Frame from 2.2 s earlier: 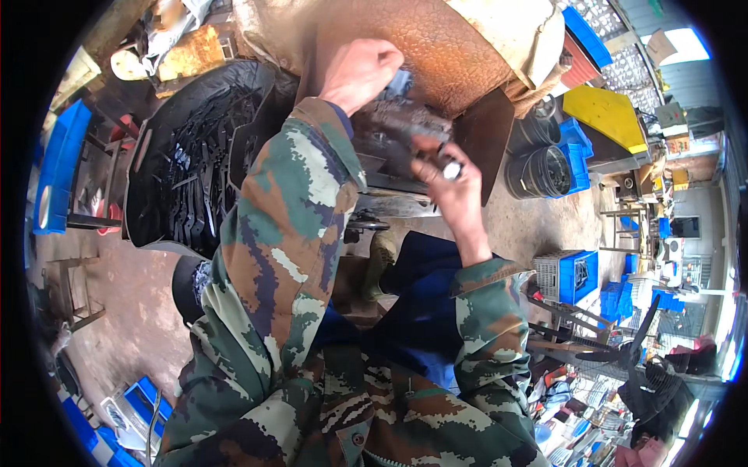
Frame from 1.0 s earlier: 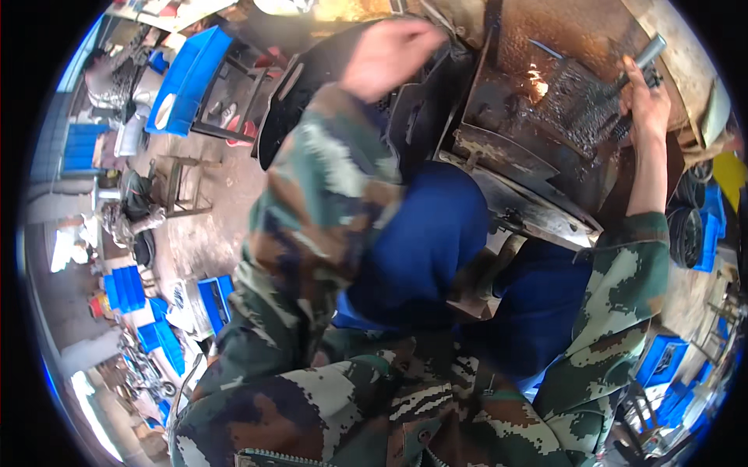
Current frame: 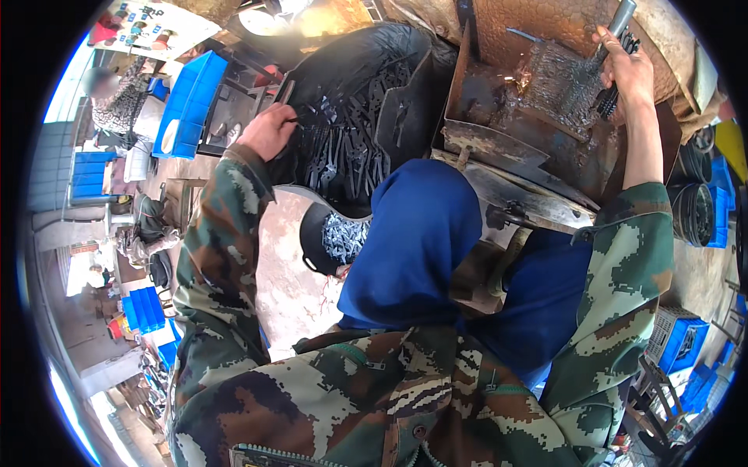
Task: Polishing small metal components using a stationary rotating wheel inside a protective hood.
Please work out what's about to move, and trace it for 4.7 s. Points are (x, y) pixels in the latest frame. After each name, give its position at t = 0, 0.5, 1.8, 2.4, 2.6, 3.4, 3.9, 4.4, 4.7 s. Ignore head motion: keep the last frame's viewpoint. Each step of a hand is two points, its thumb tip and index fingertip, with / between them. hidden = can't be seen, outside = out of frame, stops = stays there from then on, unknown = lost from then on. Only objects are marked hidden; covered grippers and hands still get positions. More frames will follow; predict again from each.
metal clamp fixture with rod handle: (588, 75) (586, 69) (584, 72) (583, 73) (584, 72) (596, 60) (608, 47) (604, 51) (605, 43)
pair of flat metal plier halves: hidden (317, 119) (365, 65) (550, 1) (593, 12) (589, 33) (585, 34) (579, 36) (576, 26)
left hand: (289, 124)/(291, 119) (326, 127)/(327, 128) (347, 62)/(366, 59) (529, 6)/(540, 0) (581, 19)/(590, 20) (593, 45)/(598, 50) (584, 46)/(584, 53) (579, 47)/(577, 55) (582, 40)/(579, 47)
right hand: (601, 33)/(593, 31) (595, 28)/(590, 30) (598, 30)/(593, 27) (588, 24)/(591, 32) (588, 24)/(589, 30) (607, 38)/(605, 47) (609, 35)/(612, 57) (607, 36)/(611, 60) (604, 30)/(601, 48)

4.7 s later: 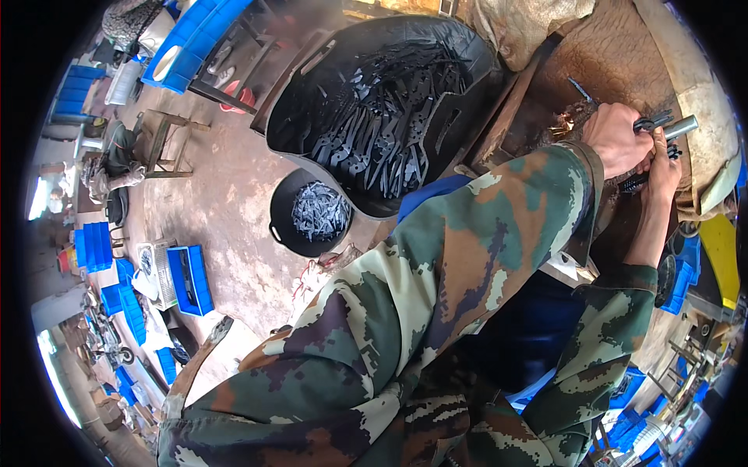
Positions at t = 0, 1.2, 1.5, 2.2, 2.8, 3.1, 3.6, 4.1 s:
metal clamp fixture with rod handle: (652, 138) (579, 227) stops
bunch of dark metal plier halves: (645, 174) (562, 263) (616, 252) (624, 235) (627, 247) (629, 253) (631, 262) (559, 268)
pair of flat metal plier halves: (645, 124) (591, 139) (573, 146) (631, 171) (580, 149) (579, 152) (587, 141) (571, 121)
flat metal plier half: (581, 90) hidden hidden (646, 196) (630, 210) (635, 218) (658, 236) hidden
left hand: (645, 138)/(637, 139) (586, 146)/(575, 136) (568, 151)/(561, 144) (631, 182)/(622, 190) (568, 154)/(565, 159) (566, 157)/(566, 159) (582, 146)/(573, 144) (566, 127)/(557, 119)
right hand: (657, 128)/(647, 140) (556, 269)/(561, 251) (604, 234)/(602, 227) (646, 197)/(644, 193) (649, 212)/(642, 208) (658, 221)/(648, 218) (651, 227)/(646, 224) (559, 282)/(557, 253)

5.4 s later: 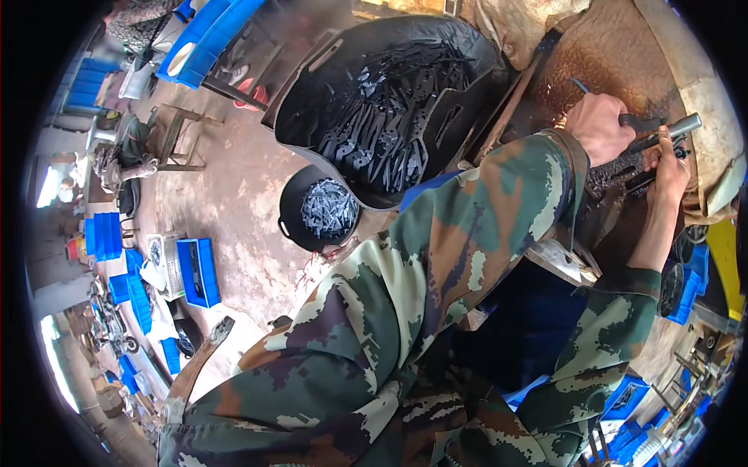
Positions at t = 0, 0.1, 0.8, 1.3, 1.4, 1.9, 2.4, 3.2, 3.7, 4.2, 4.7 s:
metal clamp fixture with rod handle: (625, 154) (625, 154) (621, 139) (625, 142) (628, 151) stops
pair of flat metal plier halves: (633, 123) (634, 121) (350, 108) (360, 106) (372, 109) (359, 109) (359, 107) (365, 108) (361, 107) (364, 103) (366, 97)
left hand: (628, 132)/(620, 119) (627, 128)/(617, 117) (369, 126)/(351, 109) (367, 124)/(356, 106) (373, 124)/(361, 106) (362, 121)/(360, 106) (364, 120)/(357, 105) (367, 124)/(347, 102) (364, 123)/(346, 105) (365, 117)/(344, 97) (369, 112)/(348, 101)

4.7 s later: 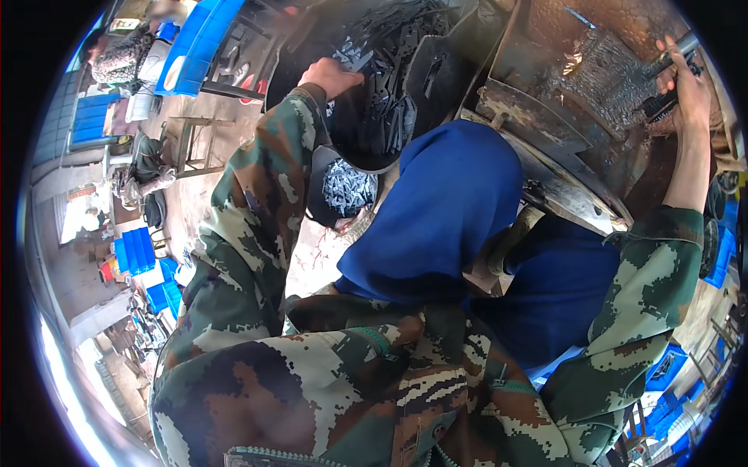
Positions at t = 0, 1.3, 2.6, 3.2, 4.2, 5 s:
metal clamp fixture with rod handle: (642, 76) (640, 77) (636, 68) (638, 72) (649, 78) (668, 73)
pair of flat metal plier halves: (355, 64) (335, 72) hidden hidden hidden hidden
flat metal plier half: hidden hidden hidden (363, 86) outside (662, 32)
left hand: (360, 78)/(339, 72) (341, 82)/(341, 82) (305, 18)/(303, 25) (364, 92)/(365, 78) (618, 7)/(624, 22) (654, 40)/(648, 49)
right hand: (673, 49)/(664, 37) (671, 47)/(663, 36) (668, 39)/(661, 31) (668, 42)/(663, 39) (666, 46)/(663, 50) (676, 49)/(672, 57)

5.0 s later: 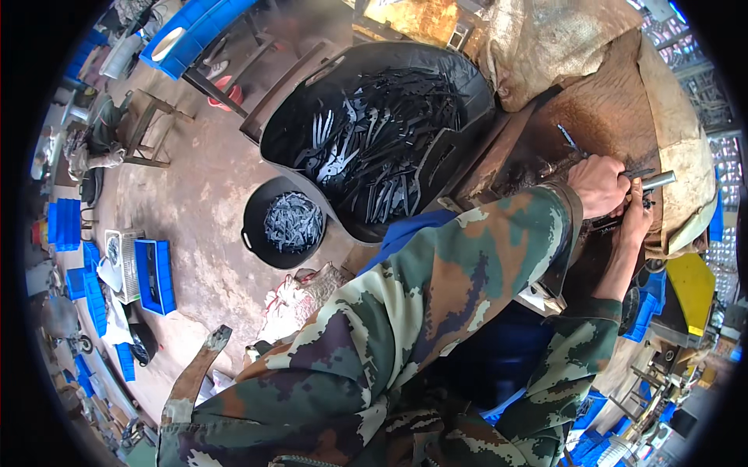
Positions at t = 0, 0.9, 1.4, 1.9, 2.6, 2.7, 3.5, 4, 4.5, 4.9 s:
metal clamp fixture with rod handle: (619, 193) (540, 254) (543, 257) (543, 257) (543, 257) (543, 257) (543, 257) (543, 251) (581, 203) (592, 198)
bunch of dark metal plier halves: (619, 216) (526, 290) (607, 287) (594, 270) (599, 284) (599, 289) (567, 289) (529, 296) (615, 208) (614, 208)
flat metal plier half: (567, 137) (563, 177) (559, 204) (598, 200) (593, 239) (595, 248) hidden hidden hidden hidden
flat metal plier half: (631, 174) (587, 177) (550, 183) (603, 205) (557, 202) (561, 206) (554, 206) (549, 192) hidden hidden
left hand: (621, 180)/(612, 183) (584, 182)/(570, 176) (545, 182)/(539, 181) (603, 218)/(596, 225) (546, 194)/(552, 195) (548, 196)/(555, 196) (544, 192)/(549, 192) (553, 168)/(534, 162) (549, 110)/(551, 110) (579, 129)/(581, 131)
right hand: (636, 178)/(629, 182) (531, 298)/(533, 278) (622, 257)/(619, 253) (627, 234)/(623, 229) (630, 263)/(624, 260) (630, 269)/(623, 267) (555, 285)/(558, 276) (523, 303)/(534, 281) (609, 200)/(614, 204) (625, 169)/(624, 173)

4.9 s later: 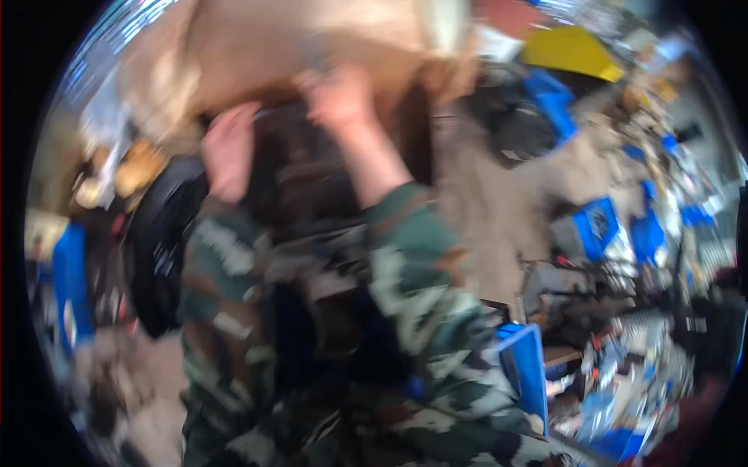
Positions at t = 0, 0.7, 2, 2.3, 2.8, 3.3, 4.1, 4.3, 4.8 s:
metal clamp fixture with rod handle: (313, 123) (315, 108) (315, 111) (313, 111) (316, 107) (316, 110) (321, 103) (332, 78) (319, 101)
bunch of dark metal plier halves: (316, 110) (333, 105) (335, 110) (333, 112) (337, 110) (331, 112) (340, 109) (348, 107) (332, 84)
pair of flat metal plier halves: hidden hidden hidden (157, 280) (144, 246) (214, 123) (282, 90) (287, 88) (272, 78)
left hand: (225, 116)/(233, 111) (143, 235)/(147, 234) (172, 265)/(168, 268) (161, 271)/(160, 276) (146, 260)/(146, 256) (210, 143)/(220, 147) (282, 102)/(290, 109) (288, 100)/(299, 106) (276, 92)/(281, 102)
right hand: (286, 78)/(296, 77) (300, 63)/(309, 61) (304, 64)/(309, 62) (302, 64)/(308, 62) (302, 65)/(309, 63) (301, 65)/(308, 66) (311, 63)/(316, 69) (321, 61)/(322, 60) (302, 66)/(311, 73)

